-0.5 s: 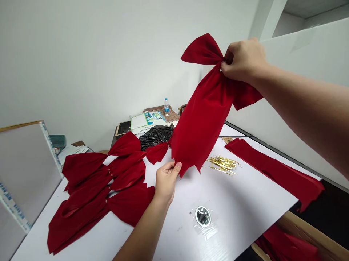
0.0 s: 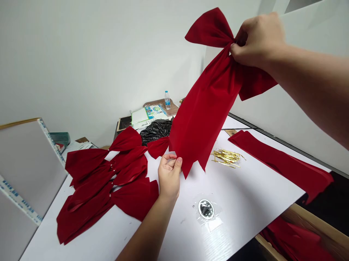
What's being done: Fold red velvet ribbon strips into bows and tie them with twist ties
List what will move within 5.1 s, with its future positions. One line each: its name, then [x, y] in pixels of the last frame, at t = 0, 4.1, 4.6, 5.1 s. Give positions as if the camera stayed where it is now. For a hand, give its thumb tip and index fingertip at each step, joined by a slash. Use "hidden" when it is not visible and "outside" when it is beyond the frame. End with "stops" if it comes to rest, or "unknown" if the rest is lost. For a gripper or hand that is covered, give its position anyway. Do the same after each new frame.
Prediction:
red velvet bow with long tails: [221, 83] [227, 159] [225, 161] [224, 162]
left hand: [183, 157]/[174, 158] [213, 151]/[214, 153] stops

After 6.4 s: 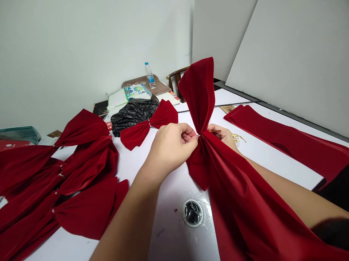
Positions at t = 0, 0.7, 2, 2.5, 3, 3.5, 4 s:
red velvet bow with long tails: [214, 155] [214, 155] [204, 165] [206, 158] [209, 156] stops
gold twist tie: [198, 136] [199, 136] hidden [190, 145] [193, 139] [197, 136] [197, 138]
right hand: [198, 139]/[203, 135] [198, 138]/[202, 136] [190, 155]/[190, 147] [191, 148]/[196, 137] [196, 138]/[202, 134] [197, 140]/[200, 134] [198, 140]/[203, 139]

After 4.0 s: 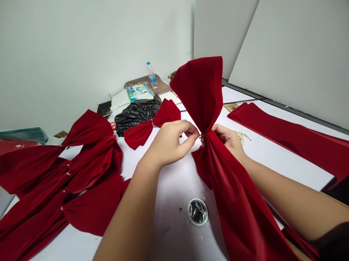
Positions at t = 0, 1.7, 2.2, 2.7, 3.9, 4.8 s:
red velvet bow with long tails: [217, 154] [219, 152] [219, 153] [216, 153] [227, 147] hidden
gold twist tie: [201, 136] [206, 132] [203, 133] hidden [211, 124] hidden
left hand: [195, 135]/[197, 139] [197, 133]/[204, 132] [197, 136]/[202, 133] [199, 136]/[198, 136] [203, 125]/[200, 131] unknown

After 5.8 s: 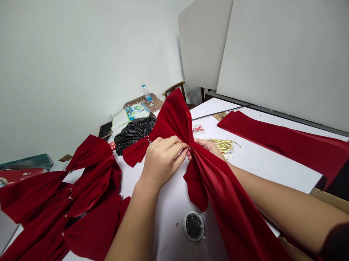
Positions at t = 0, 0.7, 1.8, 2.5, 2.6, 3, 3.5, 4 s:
left hand: [186, 149]/[186, 148] [185, 145]/[178, 152] [190, 146]/[190, 147] [187, 147]/[191, 145] [188, 147]/[190, 145] [190, 145]/[191, 146] [188, 142]/[186, 139] [189, 143]/[188, 146]
right hand: [189, 149]/[187, 151] [195, 148]/[189, 148] [191, 146]/[189, 144] [190, 150]/[191, 147] [188, 152]/[191, 148] [191, 146]/[189, 144] [190, 148]/[191, 144] [191, 152]/[193, 141]

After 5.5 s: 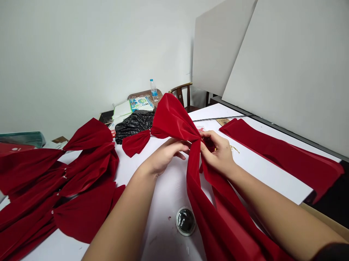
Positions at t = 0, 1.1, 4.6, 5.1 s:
red velvet bow with long tails: [196, 156] [186, 155] hidden hidden
right hand: [198, 143]/[198, 138] [198, 149]/[199, 149] unknown

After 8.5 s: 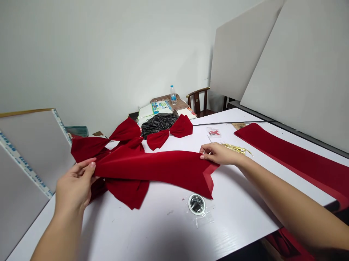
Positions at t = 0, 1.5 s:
left hand: [105, 161]/[97, 159] [112, 172]/[110, 166]
right hand: [200, 157]/[204, 158] [207, 153]/[204, 151]

